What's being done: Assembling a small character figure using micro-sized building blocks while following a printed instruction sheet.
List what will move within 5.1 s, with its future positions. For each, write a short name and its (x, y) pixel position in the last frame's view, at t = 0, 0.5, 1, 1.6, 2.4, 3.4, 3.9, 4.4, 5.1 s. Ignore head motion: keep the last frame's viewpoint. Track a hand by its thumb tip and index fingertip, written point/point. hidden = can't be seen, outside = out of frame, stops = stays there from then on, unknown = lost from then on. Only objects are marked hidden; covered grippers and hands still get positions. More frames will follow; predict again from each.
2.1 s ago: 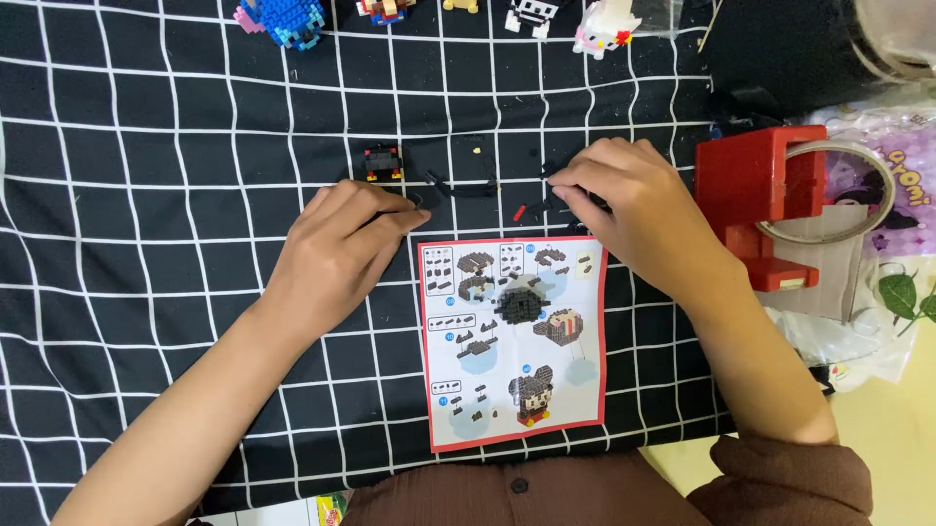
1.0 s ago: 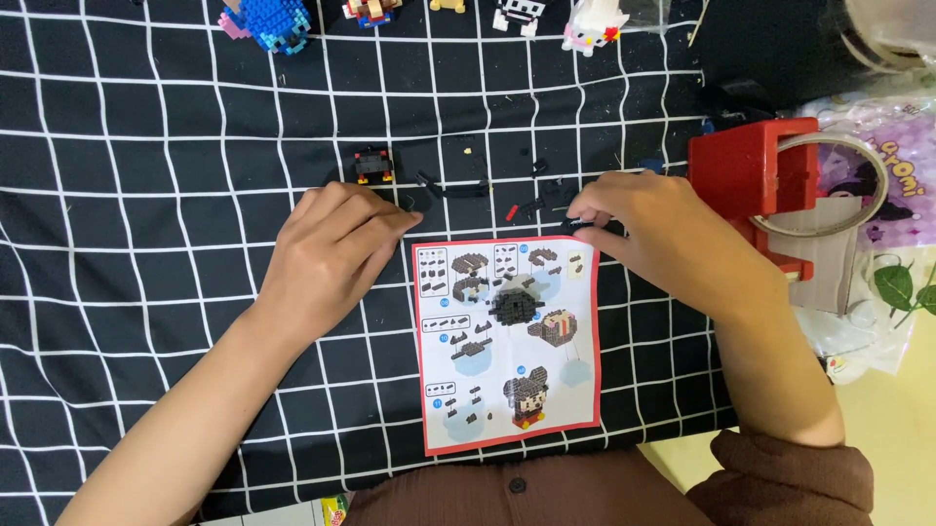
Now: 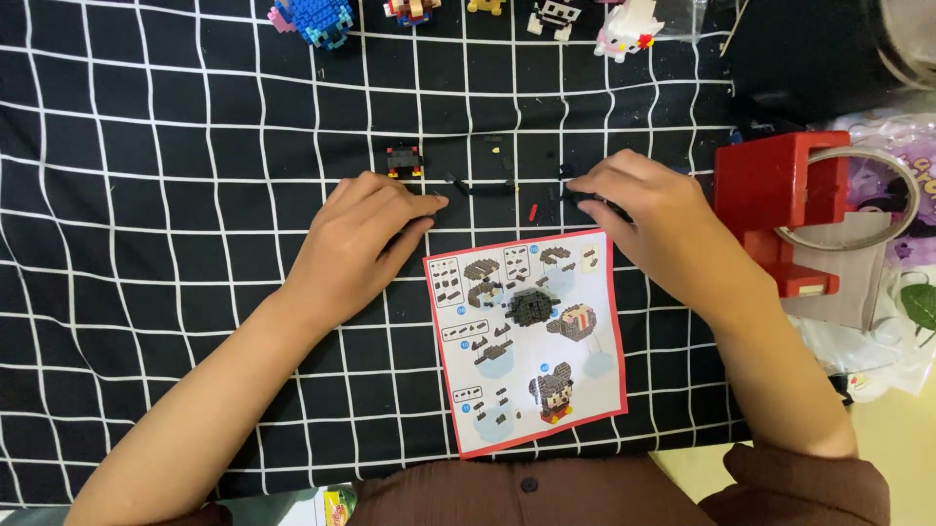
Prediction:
left hand: (428, 220)/(441, 204) (426, 223)/(439, 213) (431, 220)/(444, 207) (435, 212)/(451, 203) (437, 217)/(451, 205) (437, 218)/(455, 209) (446, 225)/(457, 220) (466, 306)/(468, 308) (487, 388)/(480, 341)
right hand: (585, 210)/(572, 188) (575, 198)/(569, 193) (583, 199)/(574, 184) (591, 194)/(580, 184) (595, 197)/(585, 178) (605, 187)/(591, 174) (603, 189)/(597, 187) (613, 208)/(609, 200) (532, 330)/(515, 284)

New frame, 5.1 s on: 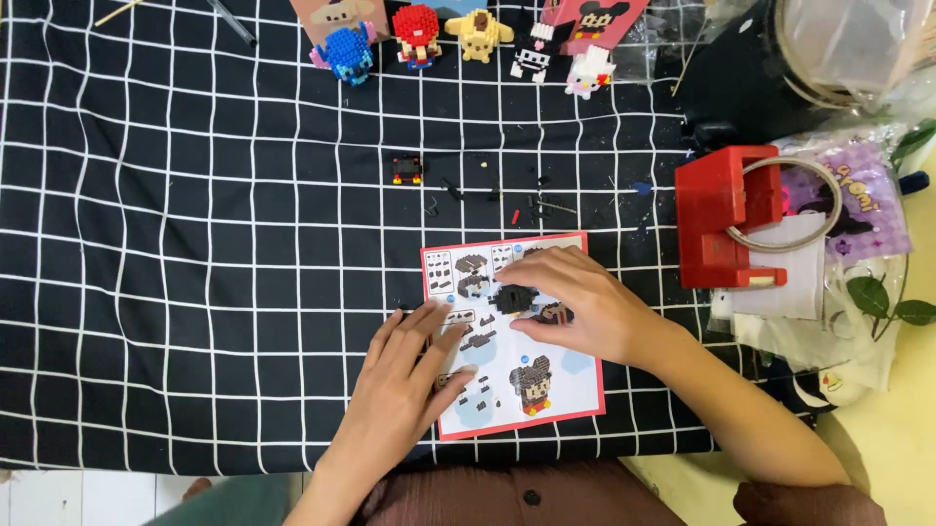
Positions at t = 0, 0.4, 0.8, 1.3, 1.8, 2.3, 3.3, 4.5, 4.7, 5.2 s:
black micro-block character head: (513, 298) (517, 298) (555, 262) (533, 294) (518, 299) (517, 297) (518, 296) (513, 302) stops
left hand: (470, 375)/(465, 328) (469, 370)/(455, 315) (459, 352)/(440, 305) (454, 412)/(436, 362) (455, 411)/(437, 346) (455, 407)/(434, 347) (459, 399)/(445, 335) (479, 335)/(466, 299) (521, 333)/(513, 270) (508, 331)/(503, 287)
right hand: (515, 326)/(499, 281) (518, 329)/(507, 279) (552, 294)/(556, 241) (537, 327)/(525, 274) (522, 329)/(507, 285) (527, 327)/(510, 277) (527, 323)/(512, 281) (578, 241)/(572, 229) (582, 217)/(574, 210) (543, 184)/(536, 180)

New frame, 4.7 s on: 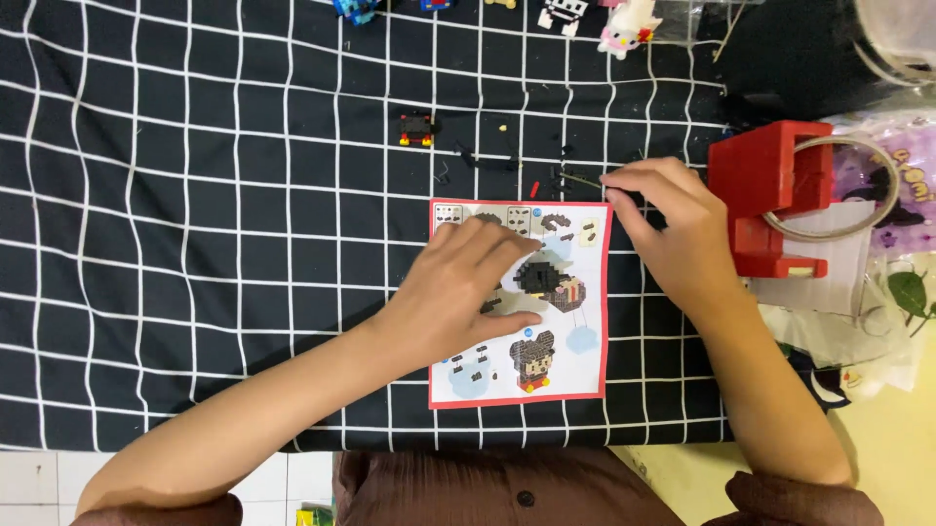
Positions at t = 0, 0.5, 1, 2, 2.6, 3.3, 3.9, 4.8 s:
left hand: (537, 316)/(534, 248) (525, 314)/(522, 266) (452, 277)/(454, 244) (432, 171)/(444, 167) (432, 150)/(428, 144) (433, 182)/(437, 184) (436, 179)/(441, 176) (544, 304)/(551, 279)
right hand: (609, 192)/(601, 184) (568, 152)/(561, 148) (539, 228)/(526, 229) (587, 189)/(585, 177) (601, 193)/(597, 181) (616, 213)/(605, 206) (590, 245)/(580, 240) (562, 299)/(553, 293)

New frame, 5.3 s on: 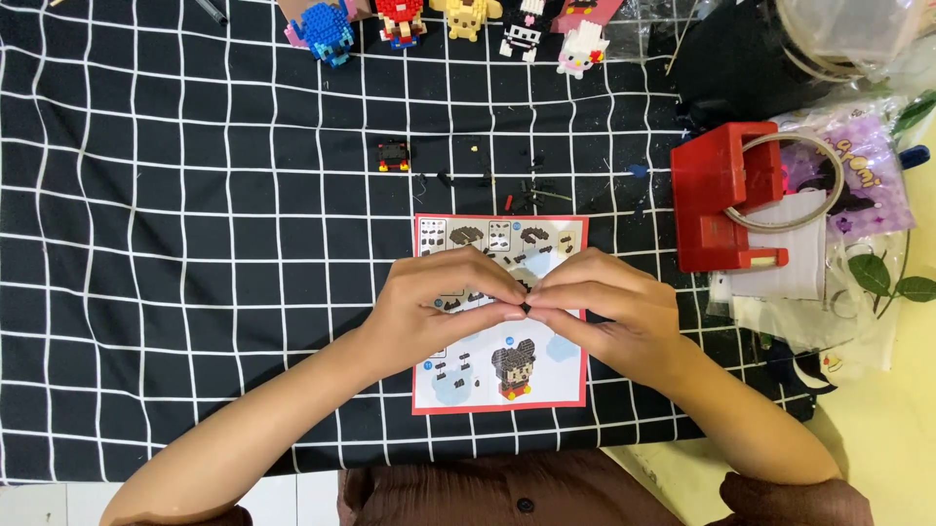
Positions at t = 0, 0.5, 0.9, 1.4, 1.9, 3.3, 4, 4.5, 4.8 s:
tiny black brick: (525, 307) (535, 298) (544, 291) (535, 290) (533, 290) (535, 296) (535, 308) (541, 301) hidden
left hand: (522, 311)/(528, 301) (532, 307)/(529, 299) (530, 319)/(539, 263) (529, 308)/(543, 261) (527, 311)/(543, 263) (522, 308)/(526, 277) (526, 314)/(535, 285) (531, 307)/(539, 270) (524, 322)/(529, 264)
right hand: (534, 305)/(525, 300) (541, 310)/(533, 305) (558, 301)/(545, 296) (548, 294)/(535, 289) (544, 292)/(533, 289) (544, 309)/(542, 300) (543, 320)/(535, 307) (548, 312)/(542, 293) (547, 301)/(539, 291)

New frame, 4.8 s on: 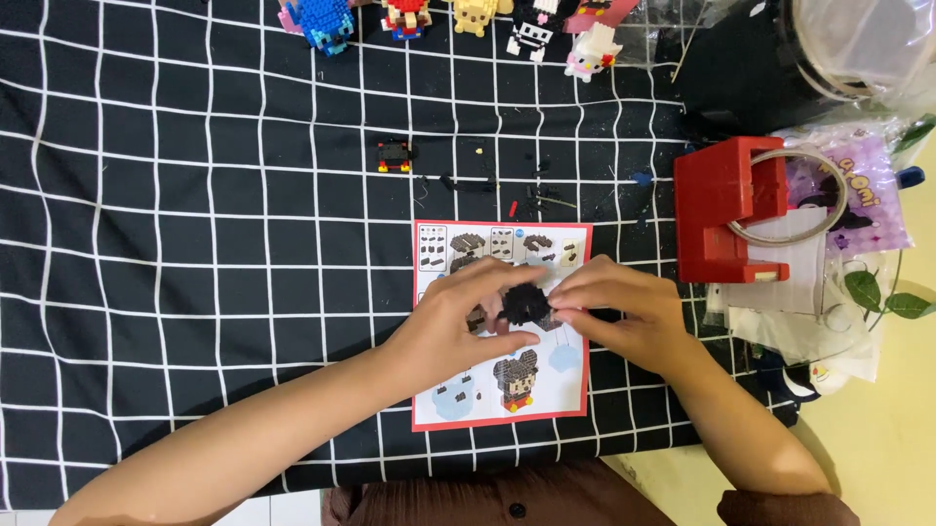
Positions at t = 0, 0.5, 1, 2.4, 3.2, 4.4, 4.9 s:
black micro-block character head: (525, 304) (539, 331) (536, 328) (523, 283) (520, 286) (419, 169) (458, 216)
left hand: (532, 337)/(540, 277) (530, 356)/(538, 317) (527, 353)/(535, 310) (521, 318)/(523, 257) (515, 319)/(520, 263) (428, 199)/(403, 134) (465, 251)/(449, 197)
right hand: (556, 314)/(548, 305) (570, 211)/(562, 211) (557, 230)/(560, 224) (550, 266)/(552, 252) (538, 270)/(540, 256) (528, 242)/(523, 233) (534, 232)/(531, 228)

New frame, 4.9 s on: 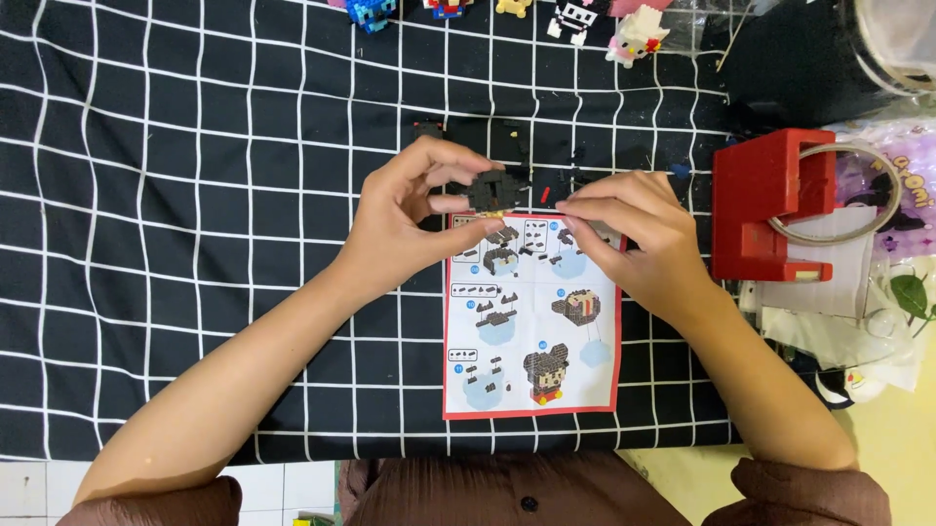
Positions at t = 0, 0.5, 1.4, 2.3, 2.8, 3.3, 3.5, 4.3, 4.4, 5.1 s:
black micro-block character head: (494, 191) (482, 214) (479, 229) (480, 230) (480, 231) (482, 229) (482, 230) (483, 230) (483, 230) (472, 237)
left hand: (498, 228)/(486, 171) (487, 243)/(484, 202) (482, 257)/(472, 218) (480, 261)/(475, 211) (475, 259)/(474, 212) (477, 258)/(478, 209) (476, 258)/(478, 207) (472, 256)/(472, 209) (470, 256)/(471, 209) (425, 202)/(433, 178)
right hand: (566, 215)/(563, 211) (563, 230)/(559, 212) (581, 207)/(569, 199) (577, 204)/(567, 199) (578, 204)/(568, 199) (579, 202)/(569, 199) (582, 201)/(569, 197) (595, 203)/(579, 176) (607, 189)/(592, 168) (597, 180)/(574, 159)

